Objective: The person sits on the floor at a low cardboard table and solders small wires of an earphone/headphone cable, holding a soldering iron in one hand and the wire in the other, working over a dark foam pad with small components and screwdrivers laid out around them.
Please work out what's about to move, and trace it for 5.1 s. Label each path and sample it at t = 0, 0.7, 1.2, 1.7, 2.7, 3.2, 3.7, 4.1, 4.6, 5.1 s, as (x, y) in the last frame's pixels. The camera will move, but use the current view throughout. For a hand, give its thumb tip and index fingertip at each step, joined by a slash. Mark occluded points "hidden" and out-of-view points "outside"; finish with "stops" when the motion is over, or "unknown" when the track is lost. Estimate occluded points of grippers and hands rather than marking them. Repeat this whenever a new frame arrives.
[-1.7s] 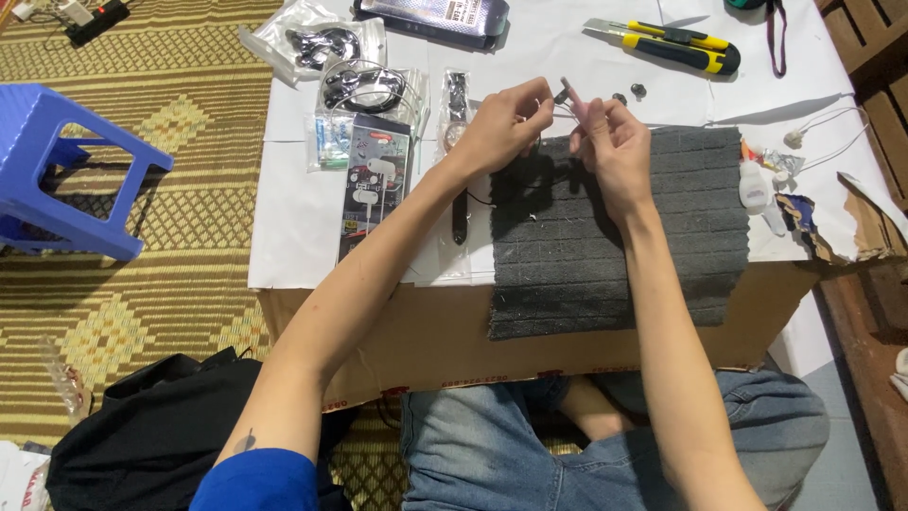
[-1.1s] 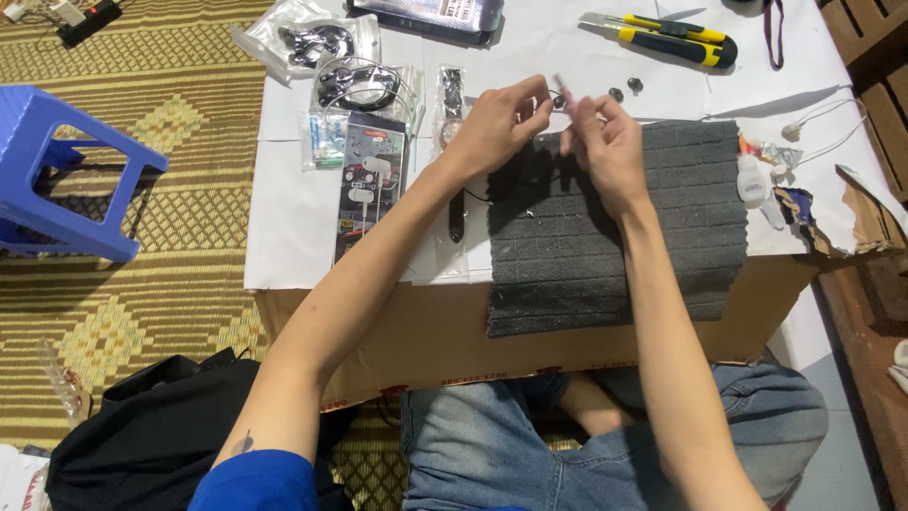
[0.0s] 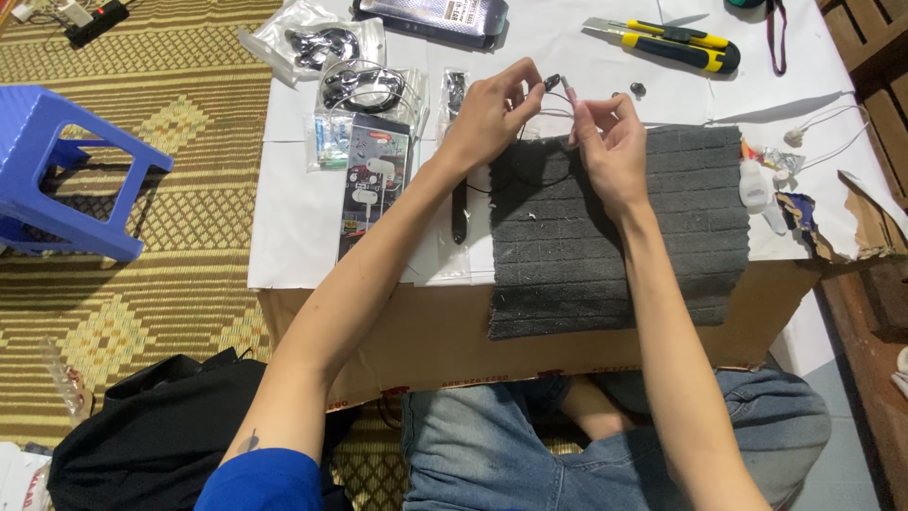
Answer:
black wired earphones: (550, 89) (552, 92) (559, 90) (558, 93) (556, 98) (558, 108) (559, 86) (560, 110) (562, 106) (557, 96)
small pink stick tool: (573, 101) (573, 102) (581, 97) (565, 107) (568, 109) (565, 115) (613, 84) (580, 108) (587, 101) (609, 85)
left hand: (544, 88)/(539, 93) (547, 94)/(541, 99) (553, 94)/(545, 94) (554, 96)/(561, 116) (557, 114)/(563, 80) (558, 121)/(562, 104) (546, 96)/(546, 91) (577, 118)/(558, 122) (565, 100)/(551, 62) (541, 102)/(530, 107)
right hand: (569, 112)/(578, 116) (570, 114)/(577, 117) (584, 106)/(587, 111) (575, 112)/(573, 119) (569, 120)/(564, 98) (565, 126)/(560, 104) (612, 100)/(598, 83) (587, 117)/(576, 101) (592, 111)/(581, 99) (615, 98)/(604, 86)

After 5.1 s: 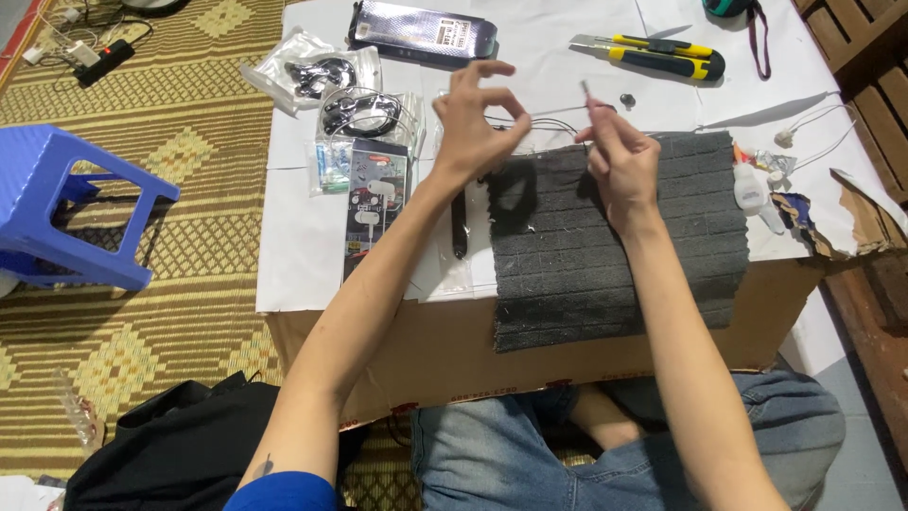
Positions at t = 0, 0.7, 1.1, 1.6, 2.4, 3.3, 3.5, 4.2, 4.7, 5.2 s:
black wired earphones: (542, 115) (537, 132) (542, 106) (555, 127) (550, 129) (552, 133) (553, 133) (551, 127) (545, 99) (550, 90)
small pink stick tool: (590, 102) (554, 128) (581, 105) (568, 118) (575, 116) (570, 120) (571, 121) (566, 122) (591, 98) (582, 72)
left hand: (527, 122)/(517, 127) (558, 131)/(549, 136) (529, 112)/(522, 121) (556, 129)/(545, 134) (570, 140)/(555, 121) (568, 130)/(556, 125) (564, 132)/(556, 124) (564, 126)/(553, 128) (527, 105)/(519, 109) (548, 98)/(535, 104)
right hand: (597, 114)/(586, 104) (559, 139)/(557, 117) (588, 119)/(578, 104) (576, 127)/(566, 114) (581, 127)/(568, 117) (580, 131)/(562, 131) (579, 134)/(560, 143) (573, 135)/(560, 116) (594, 114)/(581, 98) (591, 83)/(577, 67)

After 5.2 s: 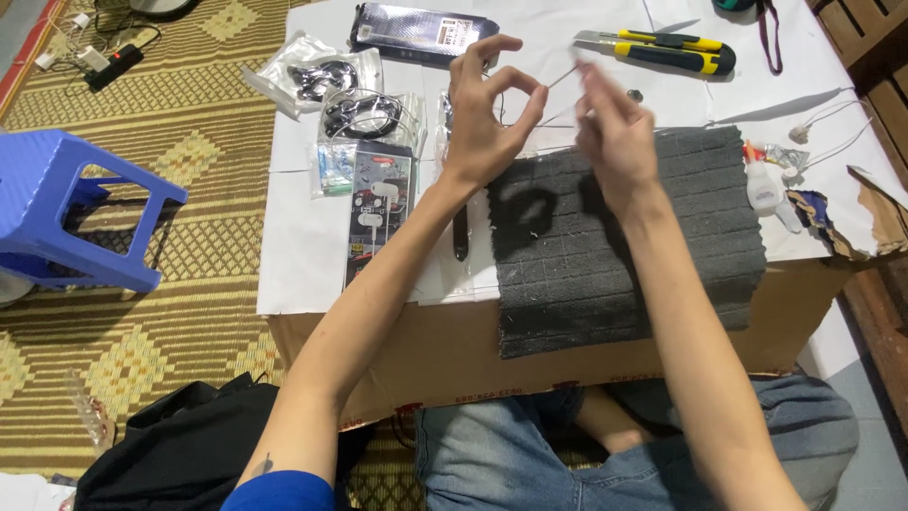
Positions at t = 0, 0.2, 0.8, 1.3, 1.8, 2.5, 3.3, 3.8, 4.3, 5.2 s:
black wired earphones: (550, 87) (522, 61) (514, 119) (535, 102) (543, 95) (556, 124) (551, 121) (546, 112) (542, 107) (540, 107)
small pink stick tool: (583, 67) (637, 10) (567, 100) (593, 90) (557, 117) (584, 101) (563, 114) (560, 117) (556, 120) (561, 113)
left hand: (548, 94)/(535, 101) (516, 72)/(505, 80) (528, 103)/(519, 88) (519, 109)/(505, 120) (555, 126)/(537, 40) (552, 133)/(538, 143) (554, 131)/(555, 125) (551, 116)/(553, 120) (548, 110)/(548, 121) (546, 116)/(541, 121)
right hand: (593, 78)/(578, 62) (649, 25)/(631, 27) (570, 113)/(567, 94) (592, 105)/(587, 88) (562, 129)/(555, 113) (589, 113)/(576, 101) (570, 126)/(560, 113) (565, 127)/(552, 126) stops

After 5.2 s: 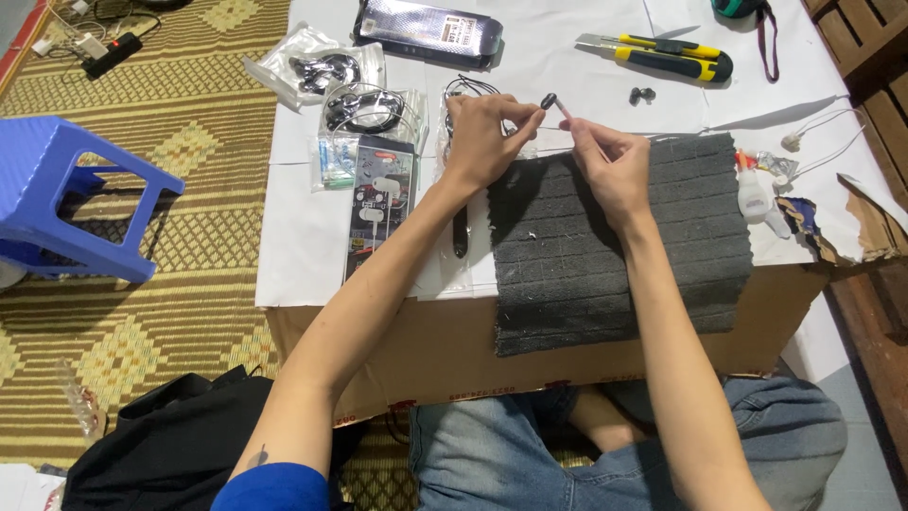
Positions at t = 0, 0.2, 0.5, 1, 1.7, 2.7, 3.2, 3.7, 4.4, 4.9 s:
left hand: (550, 116)/(544, 121) (550, 115)/(545, 119) (549, 116)/(544, 121) (546, 119)/(541, 133) (543, 115)/(540, 118) (542, 115)/(542, 100) (543, 116)/(540, 104) (544, 117)/(543, 105) (542, 113)/(548, 105) (540, 119)/(544, 115)
right hand: (568, 127)/(557, 127) (566, 129)/(557, 129) (566, 130)/(556, 129) (562, 133)/(557, 129) (567, 131)/(559, 126) (566, 127)/(548, 145) (562, 132)/(558, 123) (558, 139)/(567, 115) (571, 125)/(550, 149) (557, 142)/(564, 120)

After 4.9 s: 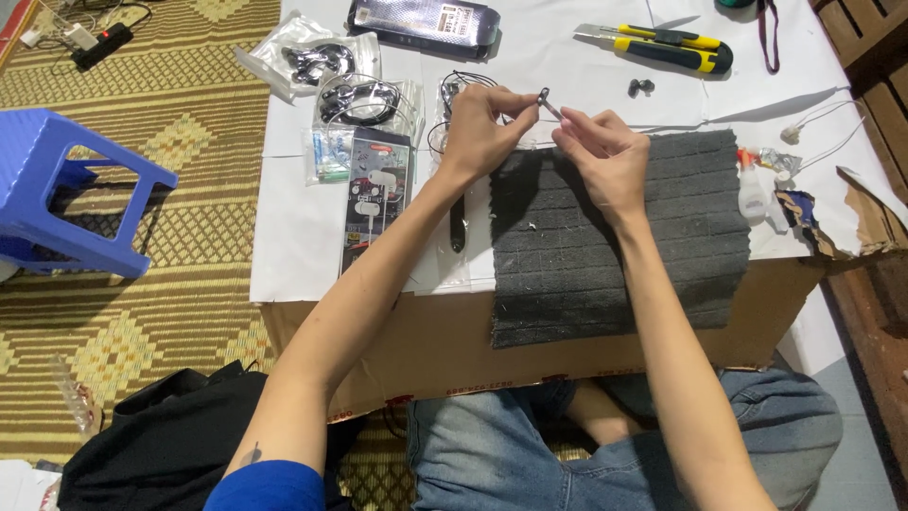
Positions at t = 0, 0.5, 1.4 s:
right hand: (556, 134)/(564, 111) (562, 117)/(555, 120) (562, 107)/(542, 137)

